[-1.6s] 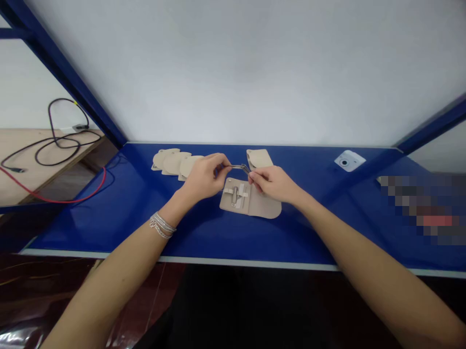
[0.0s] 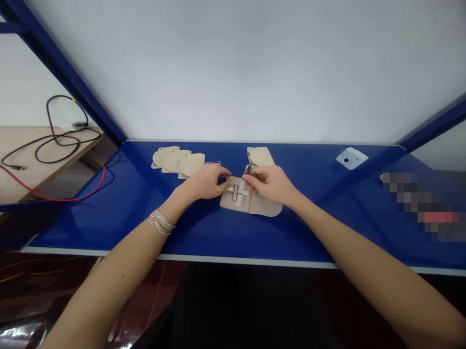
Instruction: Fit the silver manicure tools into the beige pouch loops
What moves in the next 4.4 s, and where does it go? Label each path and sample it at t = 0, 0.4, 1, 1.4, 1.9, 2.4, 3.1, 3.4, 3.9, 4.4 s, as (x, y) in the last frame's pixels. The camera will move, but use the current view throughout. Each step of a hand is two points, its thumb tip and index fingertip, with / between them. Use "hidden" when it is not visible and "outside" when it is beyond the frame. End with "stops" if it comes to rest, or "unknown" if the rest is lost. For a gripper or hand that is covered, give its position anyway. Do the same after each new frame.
small silver nail clipper: (247, 172) (244, 172) (239, 174) (239, 175) (230, 176) (228, 177) (230, 188) (230, 191) (230, 191) (229, 194)
left hand: (230, 181)/(232, 178) (241, 175)/(240, 174) (236, 178)/(234, 186) (237, 177)/(236, 184) (229, 174)/(223, 184) (229, 175)/(223, 184) (237, 182)/(228, 189) (234, 185)/(226, 190) (229, 185)/(227, 186) (230, 188)/(233, 187)
right hand: (245, 178)/(250, 187) (242, 180)/(247, 190) (241, 182)/(244, 192) (241, 181)/(241, 187) (239, 182)/(238, 181) (240, 182)/(239, 182) (240, 182)/(239, 182) (240, 183)/(240, 184) (240, 183)/(240, 184) (240, 207)/(238, 182)

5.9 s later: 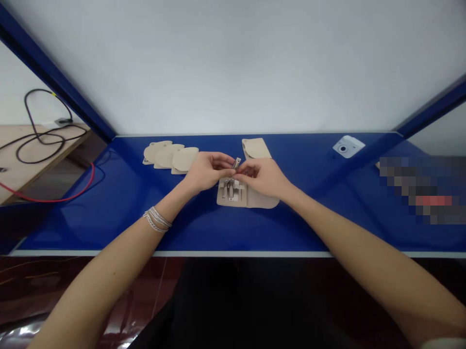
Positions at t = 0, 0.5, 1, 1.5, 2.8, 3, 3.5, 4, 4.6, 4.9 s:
large silver nail clipper: (237, 164) (236, 164) (236, 173) (240, 170) (238, 170) (238, 170) (239, 171) (228, 161) (232, 158) (232, 159)
left hand: (237, 173)/(234, 165) (236, 172)/(233, 166) (231, 183)/(237, 179) (238, 179)/(240, 175) (237, 181)/(239, 175) (237, 181)/(240, 175) (239, 181)/(241, 176) (240, 173)/(233, 169) (230, 164)/(227, 149) (230, 164)/(227, 152)
right hand: (235, 176)/(237, 177) (240, 172)/(242, 174) (243, 161)/(248, 166) (245, 156)/(250, 158) (246, 158)/(247, 159) (246, 157)/(247, 159) (246, 156)/(245, 156) (233, 180)/(237, 178) (237, 170)/(242, 174) (236, 172)/(241, 175)

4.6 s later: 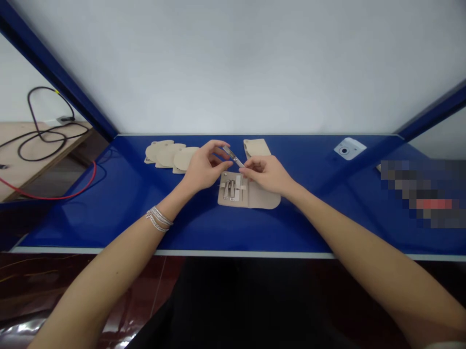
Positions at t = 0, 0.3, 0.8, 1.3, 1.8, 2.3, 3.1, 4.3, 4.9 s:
large silver nail clipper: (234, 158) (234, 159) (234, 159) (233, 160) (233, 160) (234, 158) (237, 160) (239, 166) (239, 166)
left hand: (232, 164)/(229, 149) (232, 164)/(229, 151) (234, 168)/(231, 149) (235, 168)/(233, 150) (232, 165)/(235, 150) (226, 155)/(231, 150) (231, 159)/(224, 166) (233, 164)/(229, 169) (233, 165)/(228, 172)
right hand: (239, 170)/(244, 174) (238, 172)/(242, 175) (237, 173)/(242, 175) (236, 178)/(239, 180) (236, 178)/(239, 181) (239, 170)/(241, 175) (246, 160)/(251, 166) (249, 166)/(249, 170) (248, 167)/(247, 171)

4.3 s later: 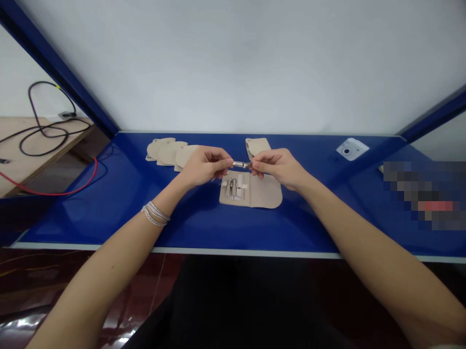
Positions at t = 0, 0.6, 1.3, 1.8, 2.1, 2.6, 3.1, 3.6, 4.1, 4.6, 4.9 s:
left hand: (235, 162)/(231, 168) (235, 164)/(230, 170) (236, 165)/(230, 172) (236, 164)/(231, 171) (240, 167)/(235, 173) (241, 166)/(233, 174) (237, 164)/(231, 171) (237, 163)/(230, 170) (240, 165)/(236, 174) (244, 168)/(240, 176) (239, 165)/(234, 172)
right hand: (251, 165)/(251, 169) (250, 166)/(249, 169) (250, 167)/(248, 168) (249, 166)/(245, 166) (248, 167)/(244, 168) (248, 169)/(246, 169) (248, 166)/(248, 169) (250, 165)/(249, 168) (248, 168)/(242, 169) (247, 172)/(241, 171) (248, 169)/(248, 171)

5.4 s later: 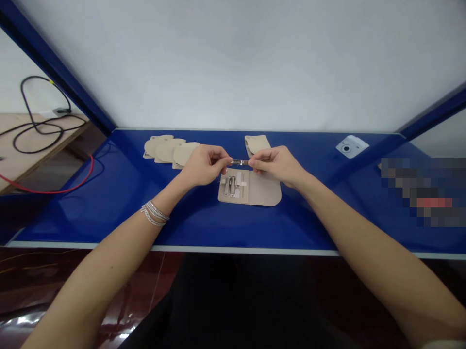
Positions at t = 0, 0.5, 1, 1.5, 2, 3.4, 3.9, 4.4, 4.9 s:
left hand: (234, 161)/(230, 168) (233, 161)/(229, 167) (241, 163)/(235, 170) (235, 160)/(231, 167) (233, 160)/(229, 168) (243, 165)/(238, 174) (241, 157)/(237, 166) (241, 165)/(241, 162) (242, 169)/(241, 165)
right hand: (247, 164)/(249, 166) (248, 164)/(248, 169) (247, 166)/(242, 171) (249, 163)/(248, 167) (247, 163)/(247, 165) (245, 168)/(238, 166) (245, 172)/(238, 157) (245, 163)/(244, 159) (242, 166)/(242, 163)

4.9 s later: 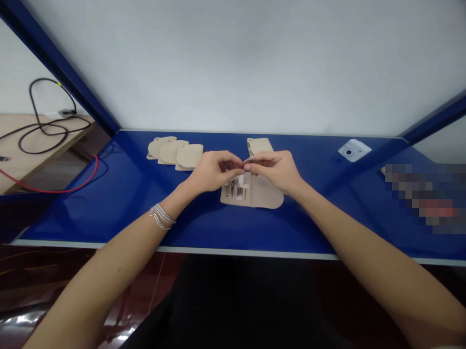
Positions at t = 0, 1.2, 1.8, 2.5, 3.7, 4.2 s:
left hand: (245, 171)/(243, 168) (239, 161)/(235, 160) (237, 161)/(237, 160) (238, 161)/(236, 159) (243, 168)/(236, 166) (243, 168)/(238, 166)

